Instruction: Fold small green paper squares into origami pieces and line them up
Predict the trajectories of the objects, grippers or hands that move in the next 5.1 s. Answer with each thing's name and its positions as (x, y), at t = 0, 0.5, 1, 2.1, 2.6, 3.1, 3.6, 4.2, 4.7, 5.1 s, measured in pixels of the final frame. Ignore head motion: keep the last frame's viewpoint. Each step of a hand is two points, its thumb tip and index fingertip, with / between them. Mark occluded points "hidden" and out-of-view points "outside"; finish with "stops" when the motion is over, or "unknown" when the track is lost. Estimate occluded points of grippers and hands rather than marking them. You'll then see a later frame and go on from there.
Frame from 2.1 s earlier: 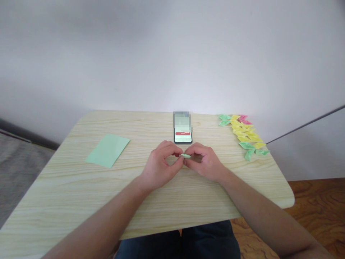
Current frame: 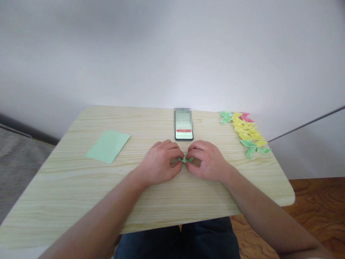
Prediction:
green folded origami piece: (185, 160) (185, 161) (184, 159) (181, 160) (184, 155) (185, 153) (184, 154) (184, 155) stops
left hand: (179, 162)/(184, 161) (180, 163)/(184, 162) (179, 162)/(182, 161) (177, 161)/(181, 160) (178, 157)/(180, 156) (184, 158)/(182, 153) (183, 154)/(181, 155) (185, 155)/(177, 152) stops
right hand: (188, 164)/(187, 161) (188, 164)/(187, 162) (187, 162)/(186, 161) (186, 159)/(186, 160) (188, 162)/(187, 155) (188, 158)/(192, 155) (188, 155)/(192, 156) (187, 155)/(195, 153) (187, 161)/(187, 149) (189, 159)/(188, 148)

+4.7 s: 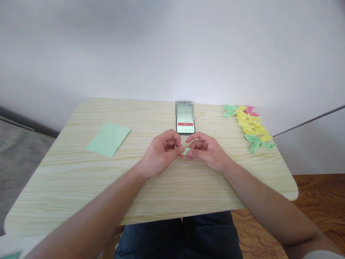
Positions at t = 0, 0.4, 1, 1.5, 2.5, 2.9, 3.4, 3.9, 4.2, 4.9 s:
green folded origami piece: (185, 151) (186, 151) (188, 148) (188, 146) stops
left hand: (188, 150)/(179, 146) (188, 149)/(180, 146) (188, 150)/(185, 152) (187, 147)/(182, 152) (185, 145)/(180, 149) (184, 144)/(182, 149) (184, 143)/(183, 152) (183, 142)/(182, 150) (184, 144)/(183, 145) (180, 147)/(182, 143)
right hand: (189, 155)/(189, 143) (190, 153)/(190, 142) (191, 153)/(191, 142) (193, 148)/(192, 149) (196, 140)/(191, 140) (192, 144)/(191, 143) (193, 145)/(193, 145) (195, 144)/(195, 146) (194, 142)/(195, 144) (191, 148)/(192, 147)

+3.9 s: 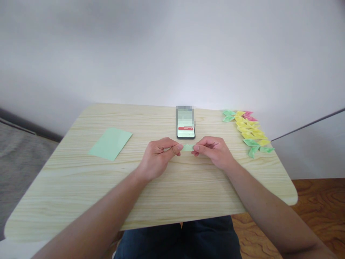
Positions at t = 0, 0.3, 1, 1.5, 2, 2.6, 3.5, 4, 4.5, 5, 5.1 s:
green folded origami piece: (188, 148) (188, 147) (187, 148) (188, 153) (189, 154) (190, 156) (189, 156) (198, 156) stops
left hand: (183, 146)/(182, 154) (184, 148)/(183, 149) (180, 151)/(183, 147) (180, 154)/(185, 152) (183, 155)/(186, 158) (183, 158)/(186, 160) (182, 157)/(186, 160) (184, 158)/(193, 150) (185, 159)/(190, 157) stops
right hand: (195, 148)/(195, 150) (194, 146)/(195, 148) (191, 152)/(192, 151) (194, 155)/(193, 154) (194, 153)/(191, 154) (192, 157)/(190, 157) (193, 157)/(190, 156) (204, 158)/(201, 159) stops

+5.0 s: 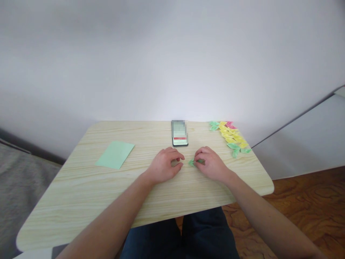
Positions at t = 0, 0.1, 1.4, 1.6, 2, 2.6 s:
green folded origami piece: (192, 163) (192, 162) (195, 158) (195, 158) (201, 154) (215, 130)
right hand: (195, 162)/(195, 164) (195, 161)/(195, 163) (199, 157)/(198, 158) (200, 157)/(199, 159) (205, 155)/(203, 155) (218, 132)/(217, 132)

